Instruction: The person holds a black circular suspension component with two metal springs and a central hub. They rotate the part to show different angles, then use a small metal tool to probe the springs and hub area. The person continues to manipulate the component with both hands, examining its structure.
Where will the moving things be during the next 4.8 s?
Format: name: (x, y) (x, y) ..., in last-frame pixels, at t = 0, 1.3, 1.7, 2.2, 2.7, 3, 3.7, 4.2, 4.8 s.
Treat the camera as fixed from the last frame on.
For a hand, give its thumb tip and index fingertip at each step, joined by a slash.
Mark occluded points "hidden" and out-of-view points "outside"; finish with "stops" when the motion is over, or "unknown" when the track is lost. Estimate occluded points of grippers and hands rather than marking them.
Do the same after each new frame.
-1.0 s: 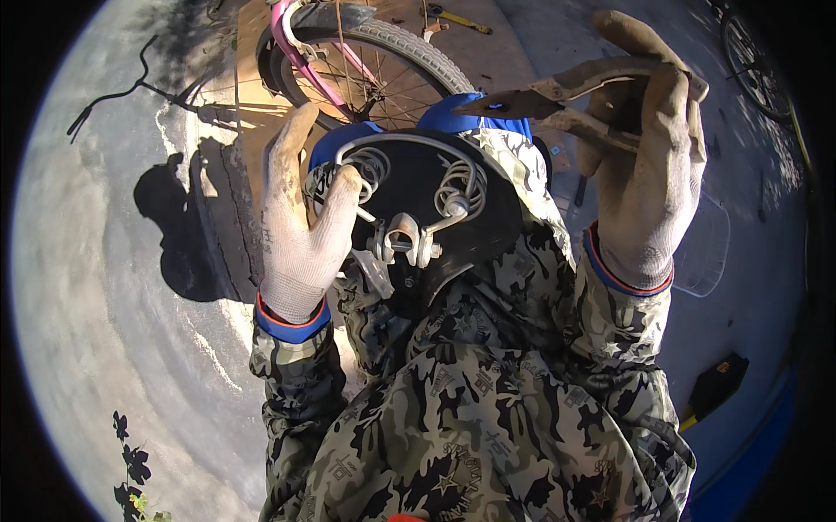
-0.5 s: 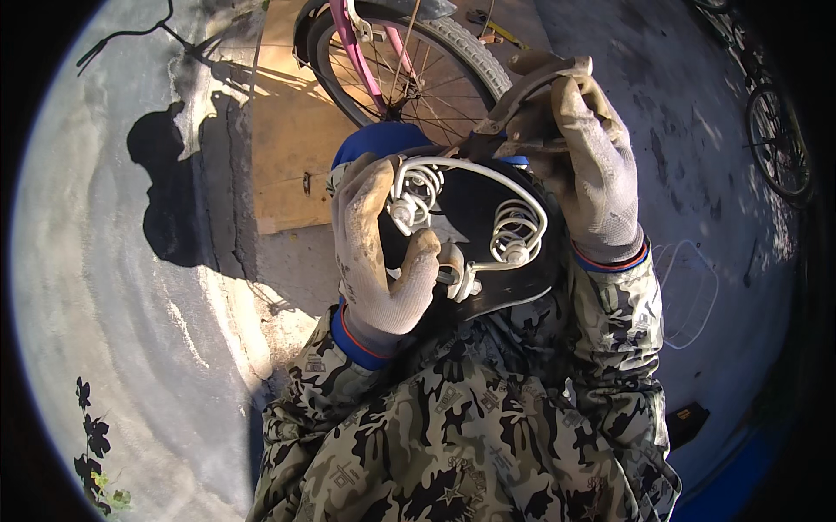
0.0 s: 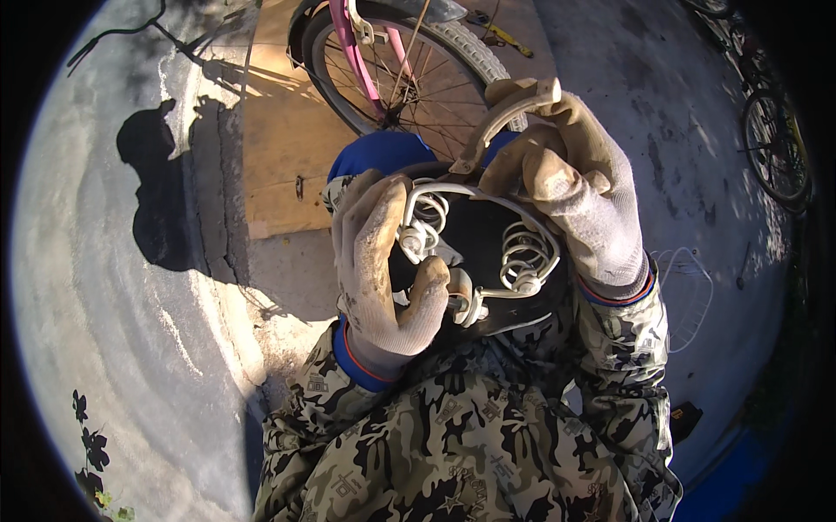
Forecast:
metal pliers: (494, 150) (432, 105) (494, 130) (479, 122) (482, 102) (511, 136) (507, 140) stops
left hand: (437, 256)/(398, 185) (446, 247)/(405, 178) (441, 248)/(410, 176) (445, 249)/(408, 176) (453, 245)/(404, 172) (444, 243)/(397, 173) (450, 245)/(404, 174) (448, 249)/(404, 176) (434, 254)/(391, 182)
right hand: (573, 151)/(514, 81) (410, 37)/(381, 67) (552, 52)/(493, 47) (501, 53)/(461, 51) (520, 9)/(460, 30) (577, 85)/(518, 74) (579, 80)/(517, 63) (577, 105)/(516, 60) (539, 104)/(495, 54)

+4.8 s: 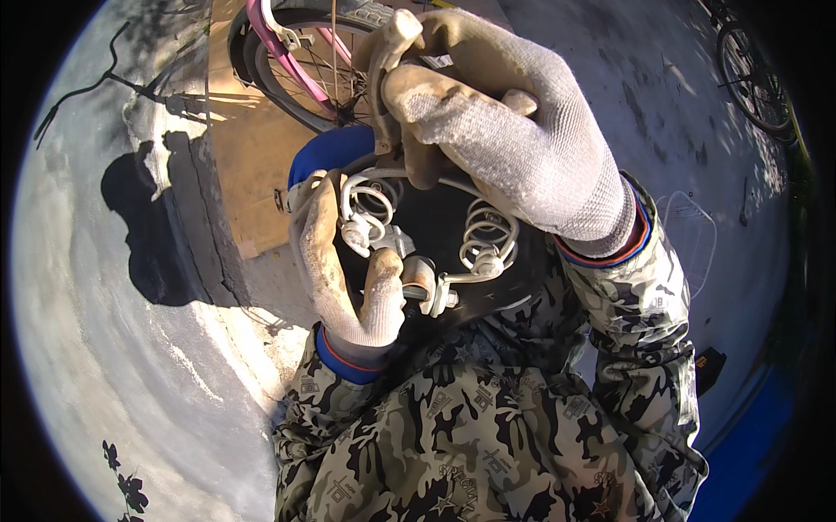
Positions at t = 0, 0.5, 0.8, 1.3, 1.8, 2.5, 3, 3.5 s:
black bicycle saddle with metal springs: (431, 235) (424, 229) (430, 230) (429, 226) (429, 226) (409, 233) (411, 199) (410, 205)
metal pliers: (402, 117) (327, 105) (383, 117) (350, 108) (416, 74) (653, 202) (590, 209) (589, 215)
left hand: (385, 248)/(326, 184) (390, 244)/(322, 183) (390, 241)/(328, 176) (396, 243)/(331, 177) (380, 246)/(315, 178) (340, 245)/(308, 182) (405, 283)/(329, 202) (462, 255)/(434, 192)
right hand: (412, 59)/(372, 21) outside/(298, 38) (393, 44)/(370, 58) (352, 15)/(303, 37) outside (740, 226)/(686, 142) (694, 226)/(635, 154) (698, 222)/(639, 137)

